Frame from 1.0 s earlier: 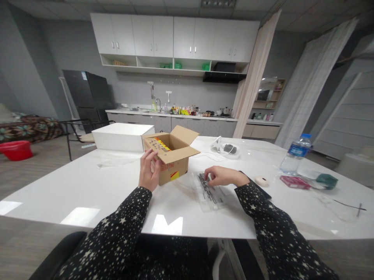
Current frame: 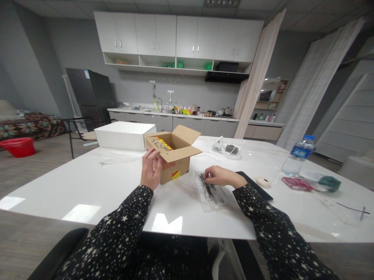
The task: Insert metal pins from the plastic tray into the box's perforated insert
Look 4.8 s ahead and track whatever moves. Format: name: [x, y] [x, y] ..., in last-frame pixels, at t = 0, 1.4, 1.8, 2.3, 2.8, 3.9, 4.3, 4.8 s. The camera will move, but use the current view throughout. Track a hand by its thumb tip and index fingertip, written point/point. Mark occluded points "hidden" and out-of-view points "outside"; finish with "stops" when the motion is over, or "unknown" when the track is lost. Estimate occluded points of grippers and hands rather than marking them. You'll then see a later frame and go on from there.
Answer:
right hand: [208, 181]/[206, 182] [212, 191]/[204, 184] [210, 188]/[207, 184] stops

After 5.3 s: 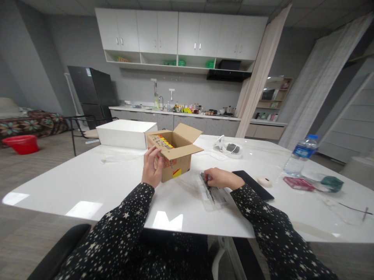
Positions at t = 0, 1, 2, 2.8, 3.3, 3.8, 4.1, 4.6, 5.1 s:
right hand: [211, 184]/[207, 183] [210, 185]/[207, 184] [210, 184]/[208, 185] [214, 195]/[213, 195] [214, 193]/[213, 193] [213, 192]/[212, 191] [214, 186]/[212, 187] [212, 181]/[207, 182] [211, 181]/[205, 180]

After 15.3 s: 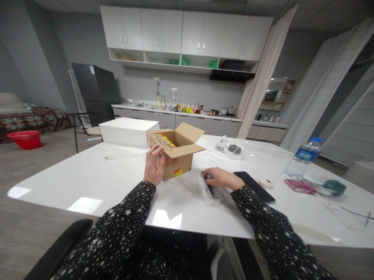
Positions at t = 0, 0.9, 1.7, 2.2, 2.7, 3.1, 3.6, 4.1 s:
thin metal pin: hidden hidden [210, 174] [208, 174] [208, 174] [207, 173] [211, 153] [190, 138]
right hand: [209, 181]/[204, 180] [208, 180]/[201, 176] [208, 168]/[208, 173] [205, 169]/[206, 173] [205, 170]/[206, 172] [206, 168]/[205, 170] [212, 151]/[211, 149] [190, 137]/[191, 133]

